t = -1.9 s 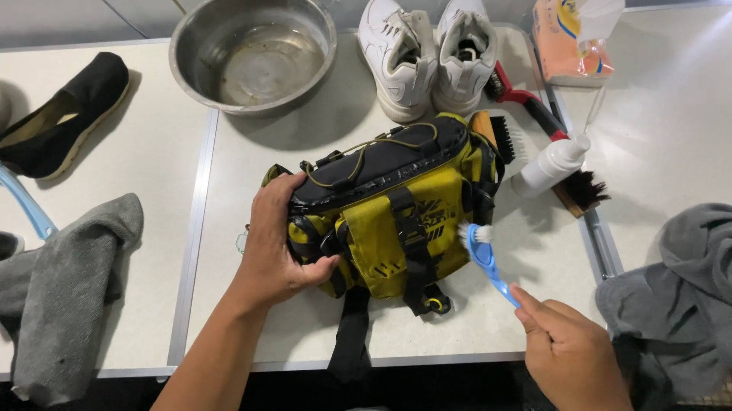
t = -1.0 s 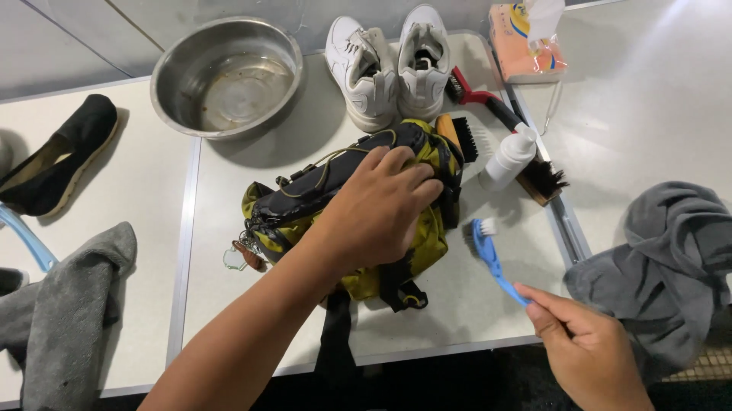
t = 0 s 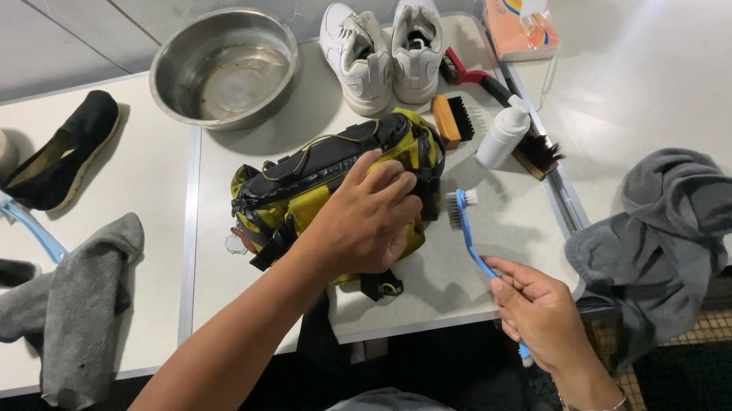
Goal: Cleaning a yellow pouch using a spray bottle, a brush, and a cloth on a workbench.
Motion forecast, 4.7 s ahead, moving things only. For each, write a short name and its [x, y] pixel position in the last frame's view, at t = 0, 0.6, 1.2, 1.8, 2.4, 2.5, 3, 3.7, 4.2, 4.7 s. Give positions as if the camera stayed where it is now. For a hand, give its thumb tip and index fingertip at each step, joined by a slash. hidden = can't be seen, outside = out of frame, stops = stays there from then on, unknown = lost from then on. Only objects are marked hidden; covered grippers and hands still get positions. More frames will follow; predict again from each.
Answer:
yellow and black pouch: [339, 196] [333, 199] [329, 214] [329, 212] [323, 210] [323, 210] [324, 205] [365, 219] [354, 220] [351, 220]
blue double-sided scrub brush: [491, 274] [486, 269] [472, 282] [464, 305] [429, 305] [423, 295] [492, 323] [525, 258] [464, 224] [477, 222]
left hand: [404, 227]/[410, 213] [352, 200]/[364, 203] [360, 236]/[360, 223] [390, 238]/[393, 246] [374, 234]/[380, 239] [379, 234]/[384, 241] [376, 275]/[396, 219] [411, 265]/[407, 250] [399, 286]/[377, 294] [360, 278]/[338, 279]
right hand: [493, 284]/[484, 257] [489, 280]/[478, 257] [462, 294]/[465, 308] [471, 318]/[460, 288] [445, 327]/[430, 296] [435, 316]/[420, 278] [491, 334]/[480, 299] [536, 290]/[530, 247] [453, 244]/[465, 241] [440, 252]/[470, 245]

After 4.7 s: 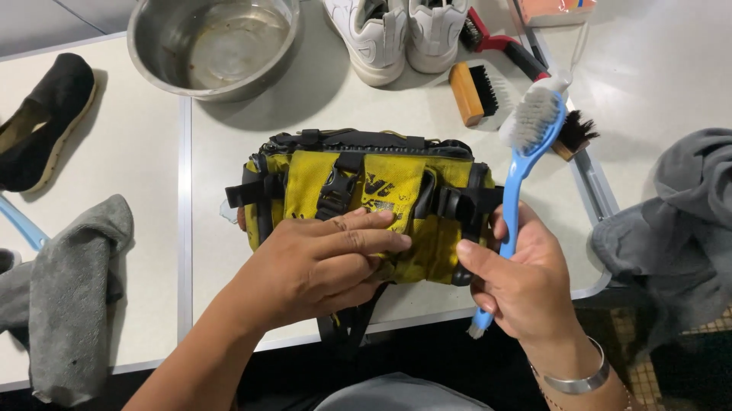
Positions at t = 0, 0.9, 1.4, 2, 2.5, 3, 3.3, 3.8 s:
yellow and black pouch: [368, 208] [370, 203] [369, 200] [361, 198] [359, 194] [365, 196] [363, 194] [354, 190]
blue double-sided scrub brush: [510, 211] [503, 212] [496, 217] [559, 190] [525, 244] stops
white pump spray bottle: [546, 94] [546, 94] [546, 94] [546, 94] [546, 94] [539, 109] [552, 159] [437, 263]
left hand: [383, 276]/[358, 277] [410, 246]/[449, 219] [399, 237]/[448, 186] [382, 227]/[440, 189] [375, 219]/[437, 187] [372, 222]/[436, 189] [371, 225]/[439, 189] [363, 221]/[433, 192]
right hand: [463, 242]/[497, 235] [454, 236]/[466, 210] [454, 243]/[484, 233] [555, 197]/[565, 176] [525, 251]/[520, 248] [511, 125]/[582, 53] [539, 157]/[590, 95] [419, 276]/[431, 212]

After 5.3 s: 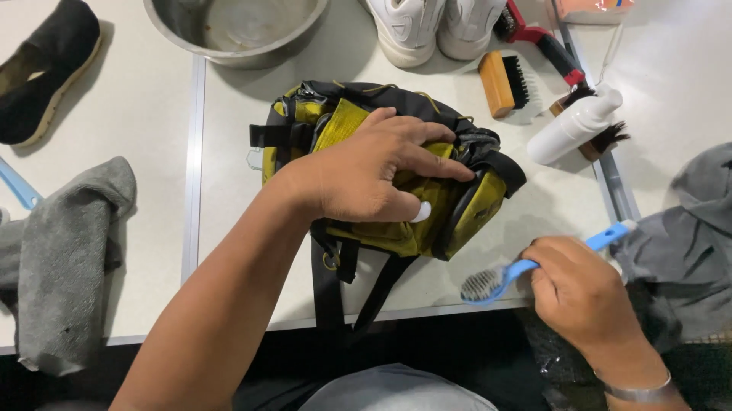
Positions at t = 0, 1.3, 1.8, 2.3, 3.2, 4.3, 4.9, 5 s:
yellow and black pouch: [389, 169] [397, 139] [401, 138] [397, 142] [397, 144] [398, 155] [397, 159] [398, 161]
blue double-sided scrub brush: [543, 258] [463, 262] [455, 236] [452, 274] [473, 286] [493, 286] [505, 295] [509, 289]
left hand: [410, 208]/[471, 179] [424, 168]/[480, 131] [427, 171]/[484, 127] [433, 170]/[481, 132] [452, 204]/[483, 135] [437, 217]/[489, 133] [444, 220]/[493, 127] [445, 221]/[494, 127]
right hand: [547, 264]/[527, 262] [464, 242]/[456, 260] [460, 211]/[450, 230] [458, 246]/[446, 264] [474, 261]/[463, 281] [488, 250]/[478, 277] [489, 259]/[490, 290] [496, 252]/[498, 283]

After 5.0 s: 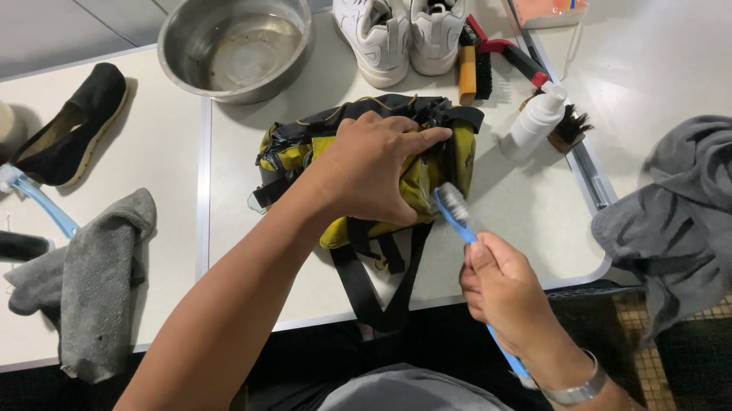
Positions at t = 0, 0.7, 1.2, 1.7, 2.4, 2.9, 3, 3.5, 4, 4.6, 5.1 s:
blue double-sided scrub brush: [480, 274] [458, 229] [459, 245] [463, 255] [476, 212] [469, 198] [469, 205] [469, 223] [477, 249] [497, 262] [501, 240]
left hand: [414, 215]/[449, 129] [413, 214]/[451, 128] [411, 215]/[450, 131] [413, 214]/[449, 132] [413, 216]/[445, 133] [405, 213]/[441, 120] [407, 214]/[442, 123] [410, 213]/[445, 123] [411, 212]/[443, 121] [404, 198]/[442, 117] [410, 208]/[438, 119]
right hand: [471, 242]/[475, 271] [458, 201]/[457, 227] [453, 221]/[454, 244] [453, 235]/[453, 261] [470, 209]/[485, 233] [465, 194]/[478, 213] [469, 205]/[480, 221] [464, 223]/[479, 243] [470, 249]/[480, 265] [496, 267]/[507, 276] [529, 250]/[524, 259]

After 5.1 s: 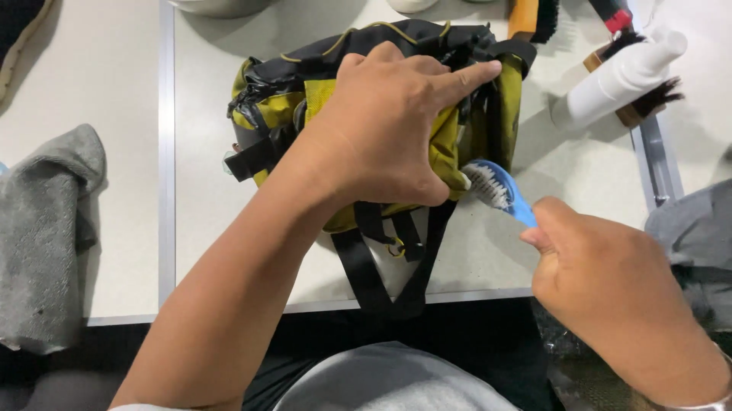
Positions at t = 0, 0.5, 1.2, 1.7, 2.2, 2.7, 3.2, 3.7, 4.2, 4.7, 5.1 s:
yellow and black pouch: [377, 116] [368, 121] [372, 118] [377, 128] [378, 123] [381, 120] [381, 122] [378, 137] [377, 132] [378, 123] [379, 123]
blue double-sided scrub brush: [540, 231] [561, 219] [567, 183] [554, 197] [548, 219] [526, 242] [526, 254] [521, 249] [504, 230] [497, 234] [492, 208]
left hand: [437, 184]/[496, 61] [435, 182]/[496, 61] [440, 179]/[494, 60] [425, 167]/[485, 63] [436, 178]/[488, 60] [431, 173]/[493, 56] [427, 168]/[492, 58] [415, 167]/[428, 127] [416, 165]/[424, 124] [437, 166]/[485, 63] [432, 161]/[491, 67]
right hand: [574, 247]/[567, 258] [581, 228]/[587, 244] [555, 188]/[556, 208] [536, 189]/[548, 226] [531, 214]/[551, 253] [517, 217]/[515, 246] [522, 233]/[515, 265] [523, 229]/[513, 258] [500, 212]/[498, 243] [491, 207]/[491, 240] [491, 185]/[486, 212]

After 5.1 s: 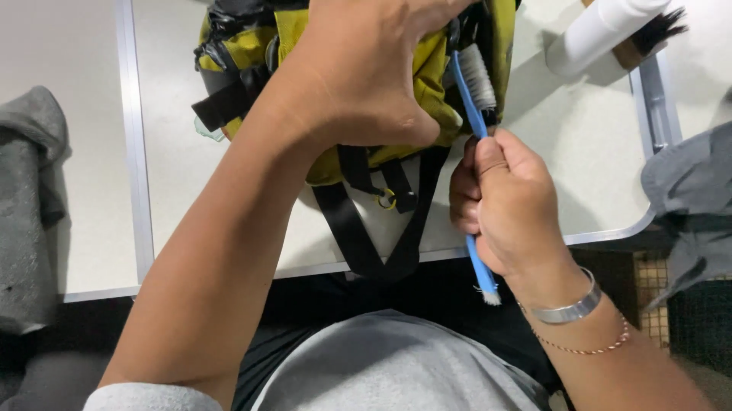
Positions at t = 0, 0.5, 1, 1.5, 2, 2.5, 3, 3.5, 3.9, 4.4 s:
yellow and black pouch: [357, 71] [357, 69] [361, 74] [360, 80] [361, 80] [363, 81] [357, 84] [353, 92] stops
blue double-sided scrub brush: [480, 166] [484, 185] [488, 199] [491, 207] [479, 199] [478, 197] [475, 175] [511, 203] [484, 211] [478, 180]
left hand: [416, 114]/outside [428, 128]/outside [420, 120]/outside [422, 128]/[453, 17] [435, 127]/[431, 51] [432, 127]/[421, 66] [428, 126]/[423, 59] [418, 125]/[385, 93] [413, 129]/[378, 104] [411, 125]/[377, 98]
right hand: [479, 141]/[475, 170] [483, 153]/[478, 181] [481, 166]/[480, 198] [482, 169]/[489, 205] [475, 166]/[473, 194] [469, 171]/[475, 196] [472, 144]/[472, 175] [505, 172]/[500, 202] [476, 175]/[478, 209] [474, 150]/[480, 182]

